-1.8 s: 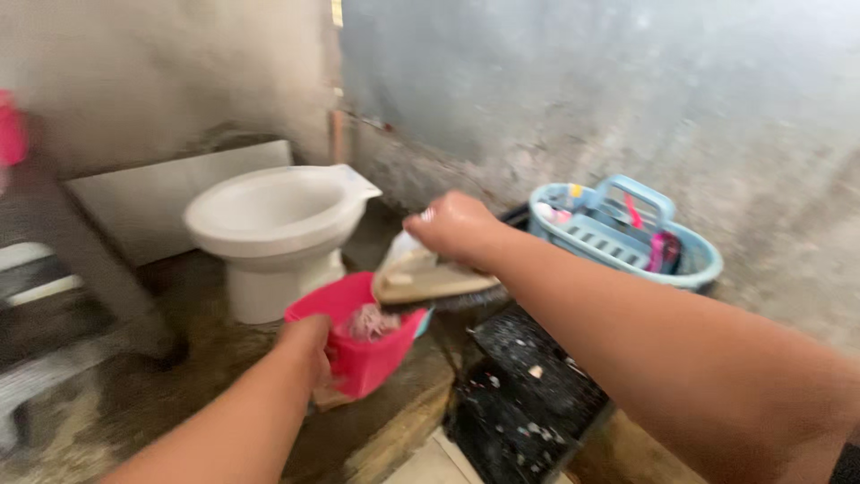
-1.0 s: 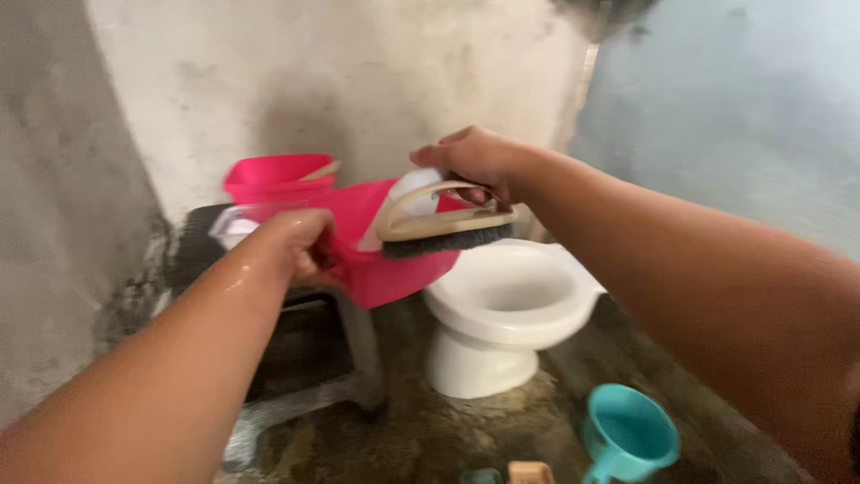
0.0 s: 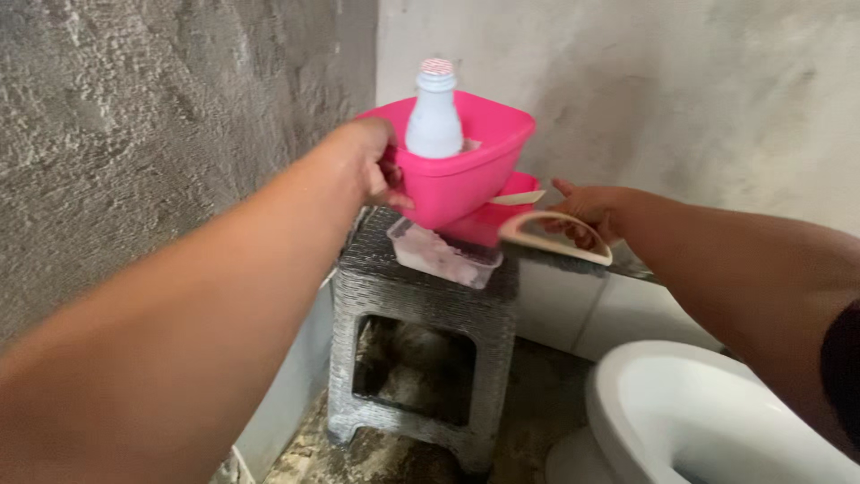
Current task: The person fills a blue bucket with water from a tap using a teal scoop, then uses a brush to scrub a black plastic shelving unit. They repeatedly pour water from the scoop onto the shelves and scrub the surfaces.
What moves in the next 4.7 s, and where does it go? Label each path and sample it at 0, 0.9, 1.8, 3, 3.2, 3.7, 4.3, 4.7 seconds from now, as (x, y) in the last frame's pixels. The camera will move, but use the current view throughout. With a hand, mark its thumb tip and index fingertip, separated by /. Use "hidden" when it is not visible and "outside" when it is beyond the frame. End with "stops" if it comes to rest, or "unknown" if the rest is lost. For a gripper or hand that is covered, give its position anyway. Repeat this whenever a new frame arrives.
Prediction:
cream scrub brush: (555, 243) (558, 201) (633, 210) (538, 204) (512, 221) (610, 296) outside hidden
pink plastic scoop: (450, 159) (480, 150) (481, 131) (476, 184) (483, 189) (549, 195) stops
white plastic bottle: (434, 118) (485, 99) (518, 107) (503, 156) (515, 164) (536, 125) stops
cream toothbrush: (519, 198) hidden (610, 181) (508, 188) (518, 190) (562, 202) stops
left hand: (401, 141)/(405, 147) (434, 122)/(440, 128) (447, 178)/(454, 183) (432, 160)/(442, 169) (432, 162)/(441, 177) (561, 171)/(567, 181) outside outside
right hand: (545, 211)/(559, 187) (555, 166)/(555, 167) (654, 166)/(649, 170) (565, 164)/(560, 168) (528, 176)/(538, 159) (646, 250)/(639, 263) outside unknown

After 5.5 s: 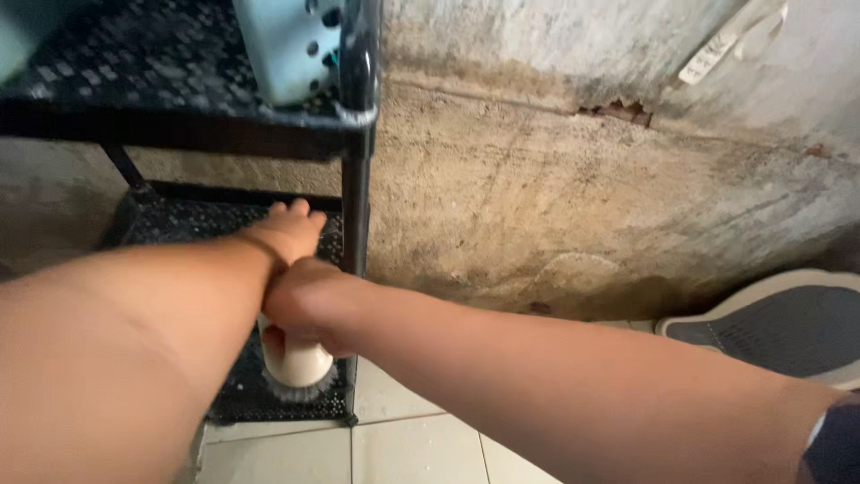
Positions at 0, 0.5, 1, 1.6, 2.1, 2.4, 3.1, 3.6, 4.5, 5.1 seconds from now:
cream scrub brush: (297, 360) (246, 380) hidden hidden hidden hidden (117, 417) (293, 285) (267, 184) (243, 236)
left hand: (311, 269)/(319, 220) (197, 240)/(173, 264) unknown
right hand: (258, 309)/(257, 315) (202, 357)/(191, 367) unknown

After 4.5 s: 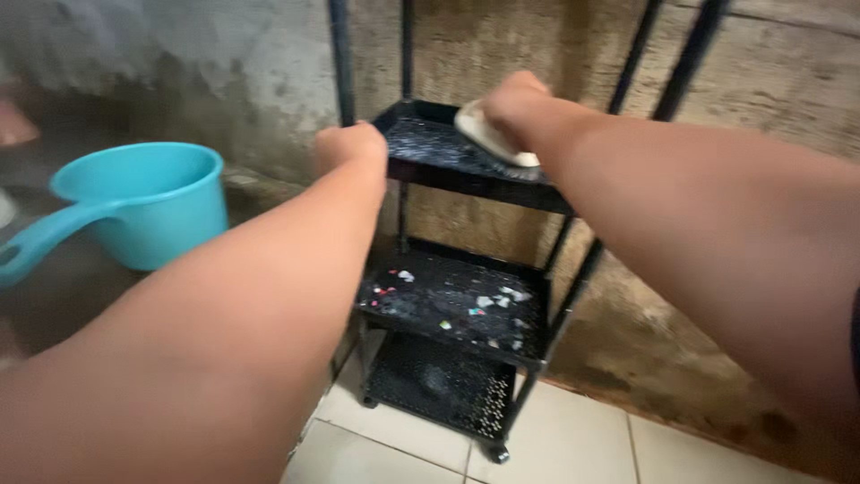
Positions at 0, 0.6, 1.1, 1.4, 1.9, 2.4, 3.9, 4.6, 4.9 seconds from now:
cream scrub brush: (496, 140) (476, 137) (490, 133) (431, 79) (421, 76) (432, 75) hidden hidden hidden
left hand: (360, 122)/(351, 139) (380, 74)/(370, 127) (382, 53)/(363, 116) (374, 107)/(375, 107) (375, 117)/(372, 119) (369, 118)/(368, 120) (374, 109)/(374, 111) (373, 101)/(372, 114) (399, 100)/(382, 116)
right hand: (481, 105)/(488, 111) (452, 106)/(443, 118) (450, 106)/(452, 127) (411, 61)/(415, 45) (412, 95)/(416, 53) (452, 90)/(426, 75) (425, 70)/(422, 46) (364, 80)/(358, 46) (360, 82)/(360, 53)

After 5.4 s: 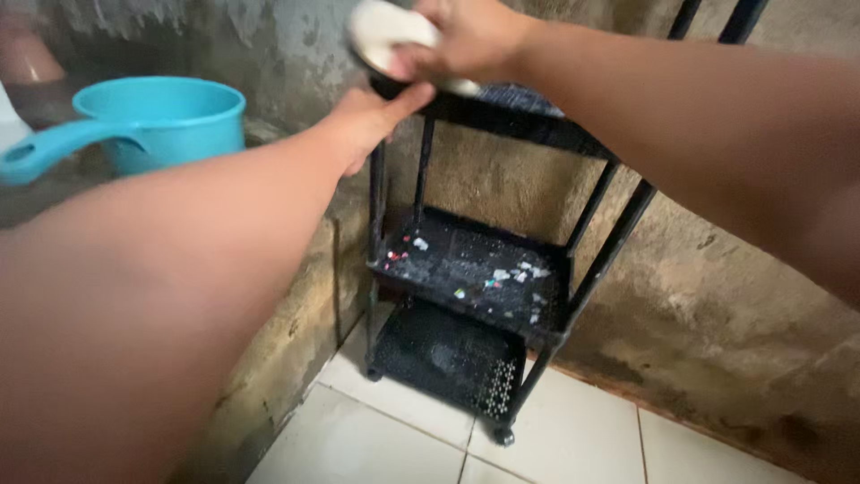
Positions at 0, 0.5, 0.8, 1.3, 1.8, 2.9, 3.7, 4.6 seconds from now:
cream scrub brush: (403, 47) (483, 84) (599, 93) (551, 93) (494, 92) (623, 90) (560, 106) (609, 116)
left hand: (431, 91)/(412, 110) (443, 107)/(434, 106) (421, 63)/(417, 81) (425, 83)/(428, 95) (424, 69)/(425, 120) (431, 76)/(430, 107) (411, 90)/(415, 99) (427, 91)/(416, 96)
right hand: (403, 79)/(405, 54) (473, 102)/(483, 70) (569, 107)/(588, 88) (511, 88)/(529, 106) (441, 67)/(473, 82) (535, 70)/(556, 73) (511, 101)/(542, 92) (582, 127)/(618, 102)

